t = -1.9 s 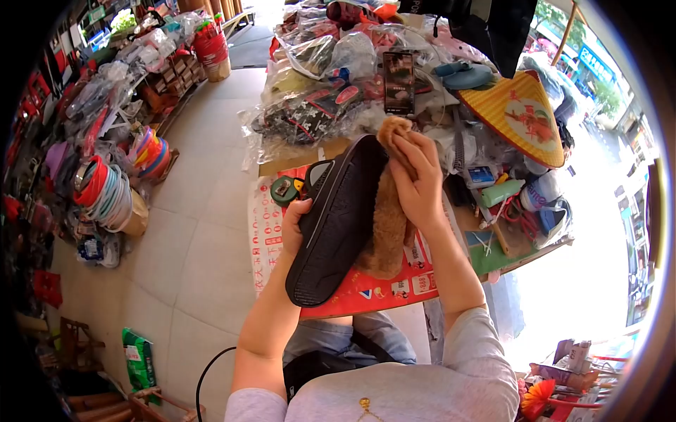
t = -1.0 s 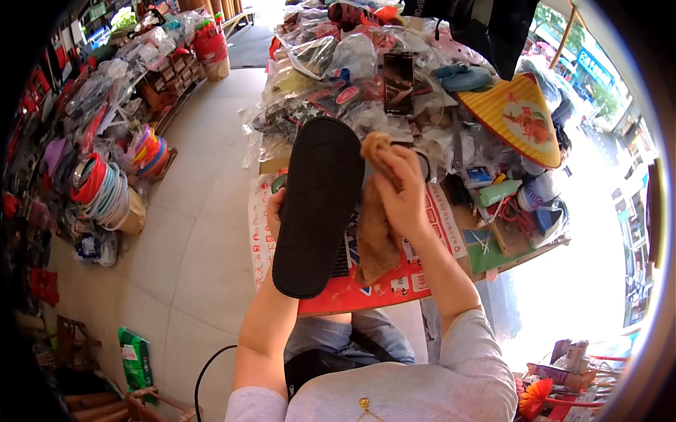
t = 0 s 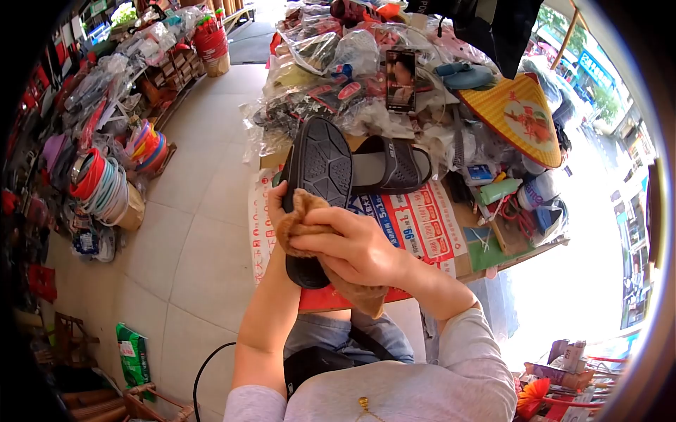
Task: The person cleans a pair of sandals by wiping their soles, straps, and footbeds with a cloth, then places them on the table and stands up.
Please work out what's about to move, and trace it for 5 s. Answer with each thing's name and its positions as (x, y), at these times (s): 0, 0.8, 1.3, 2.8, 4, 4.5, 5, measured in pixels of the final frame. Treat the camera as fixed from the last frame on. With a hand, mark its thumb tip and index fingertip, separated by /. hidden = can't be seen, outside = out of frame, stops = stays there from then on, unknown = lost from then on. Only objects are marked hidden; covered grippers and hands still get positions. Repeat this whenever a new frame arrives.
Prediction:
black slide sandal with grey footbed: (316, 198) (300, 198) (305, 198) (326, 217) (328, 214) (333, 206) (332, 215)
brown fluffy cloth: (322, 248) (337, 279) (349, 271) (411, 170) (357, 184) (339, 224) (369, 171)
left hand: (277, 183)/(306, 182) (264, 185)/(281, 169) (267, 185)/(284, 174) (306, 189)/(338, 173) (304, 186)/(340, 168) (302, 187)/(337, 180) (304, 187)/(340, 170)
right hand: (320, 250)/(298, 242) (338, 304)/(327, 302) (335, 267)/(324, 264) (461, 126)/(486, 106) (340, 218)/(347, 166) (338, 249)/(326, 232) (356, 197)/(361, 156)

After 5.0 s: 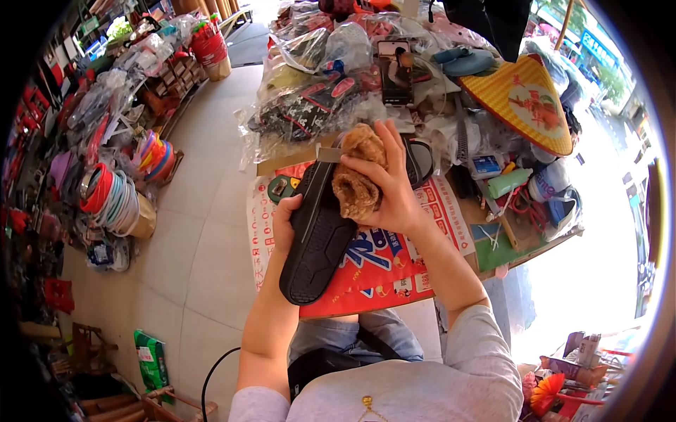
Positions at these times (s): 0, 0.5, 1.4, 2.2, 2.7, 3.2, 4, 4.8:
brown fluffy cloth: (359, 175) (329, 236) (369, 188) (368, 189) hidden hidden hidden (369, 188)
right hand: (349, 202)/(348, 161) (338, 248)/(319, 237) (356, 212)/(358, 175) (357, 212)/(357, 176) unknown

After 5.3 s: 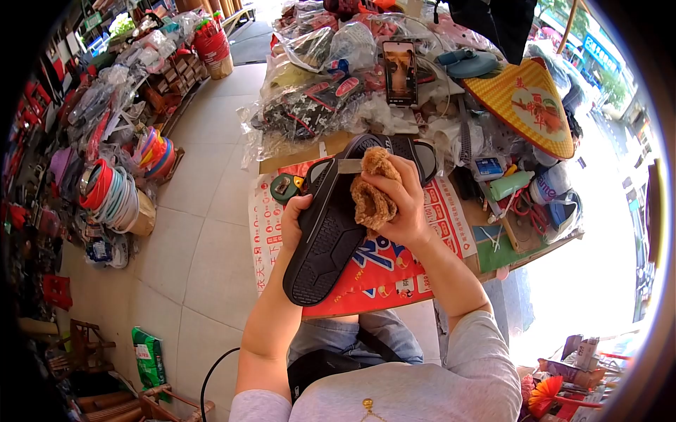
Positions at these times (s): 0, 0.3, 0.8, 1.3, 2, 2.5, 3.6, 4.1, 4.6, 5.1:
black slide sandal with grey footbed: (332, 220) (332, 221) (332, 221) (332, 221) (331, 214) (336, 212) (317, 211) (317, 211) (310, 209) (316, 210)
brown fluffy cloth: (374, 188) (374, 188) (374, 188) (374, 188) (345, 236) (326, 257) (311, 211) (311, 235) (327, 199) (350, 201)

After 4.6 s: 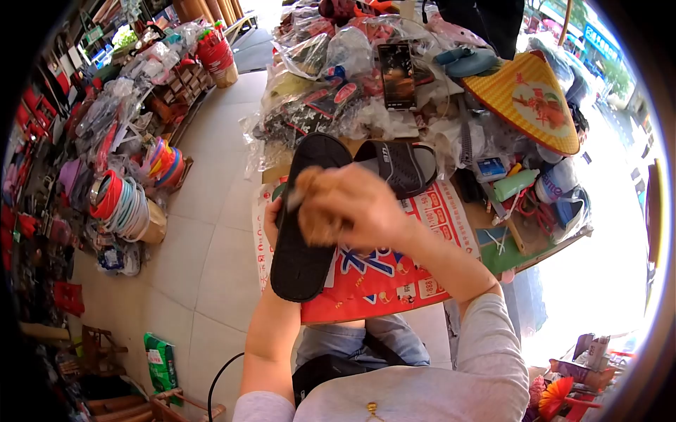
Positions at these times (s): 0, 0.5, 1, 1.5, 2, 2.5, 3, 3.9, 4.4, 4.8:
black slide sandal with grey footbed: (308, 217) (314, 218) (319, 219) (332, 224) (340, 224) (349, 229) stops
brown fluffy cloth: (322, 209) (346, 210) (342, 221) (373, 196) (401, 183) (381, 193) (374, 204) (373, 176) (357, 157) (364, 182)
left hand: (276, 201)/(305, 177) (281, 198)/(316, 177) (285, 200)/(321, 181) (309, 213)/(341, 193) (336, 225)/(345, 203) (345, 227)/(359, 194) (332, 218)/(359, 204) (327, 216)/(355, 209) (320, 215)/(344, 193) (328, 220)/(345, 195)
right hand: (326, 226)/(313, 205) (346, 231)/(341, 203) (341, 242)/(331, 219) (356, 218)/(361, 184) (385, 204)/(392, 166) (379, 201)/(376, 175) (370, 225)/(368, 204) (368, 188)/(368, 163) (363, 164)/(354, 141) (370, 197)/(355, 171)

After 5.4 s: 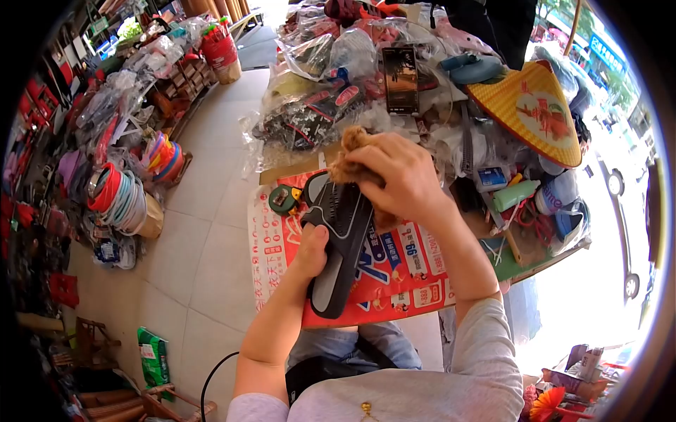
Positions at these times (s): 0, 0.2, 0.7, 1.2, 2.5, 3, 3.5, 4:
black slide sandal with grey footbed: (342, 232) (343, 232) (335, 222) (326, 227) (324, 235) (318, 240) (345, 251) (393, 267)
brown fluffy cloth: (357, 167) (321, 211) (313, 245) (305, 280) (349, 226) (339, 230) (400, 233) (399, 237)
left hand: (319, 224)/(342, 204) (320, 220)/(336, 195) (335, 249)/(331, 222) (284, 208)/(326, 189) (385, 258)/(369, 229) (385, 251)/(368, 231) (374, 252)/(376, 220) (392, 278)/(395, 248)
right hand: (364, 173)/(357, 156) (339, 231)/(331, 222) (333, 262)/(328, 254) (318, 302)/(311, 301) (364, 250)/(350, 242) (353, 263)/(342, 257) (407, 248)/(404, 234) (391, 257)/(386, 254)

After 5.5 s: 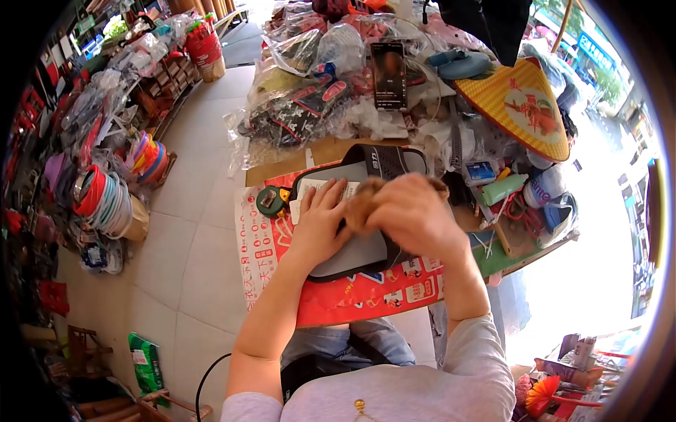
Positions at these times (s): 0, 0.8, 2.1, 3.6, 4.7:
black slide sandal with grey footbed: (372, 247) (358, 252) stops
brown fluffy cloth: (370, 204) (383, 177) (413, 161) (371, 228) (404, 192)
black slide sandal with white tags: (357, 175) (355, 181) (353, 193) (356, 185) (352, 185)
left hand: (350, 223)/(355, 194) (352, 225)/(357, 194) (338, 227)/(353, 211) (349, 217)/(354, 199) (339, 220)/(353, 201)
right hand: (381, 223)/(377, 222) (388, 197)/(386, 158) (419, 172)/(426, 145) (379, 250)/(371, 224) (404, 201)/(405, 169)

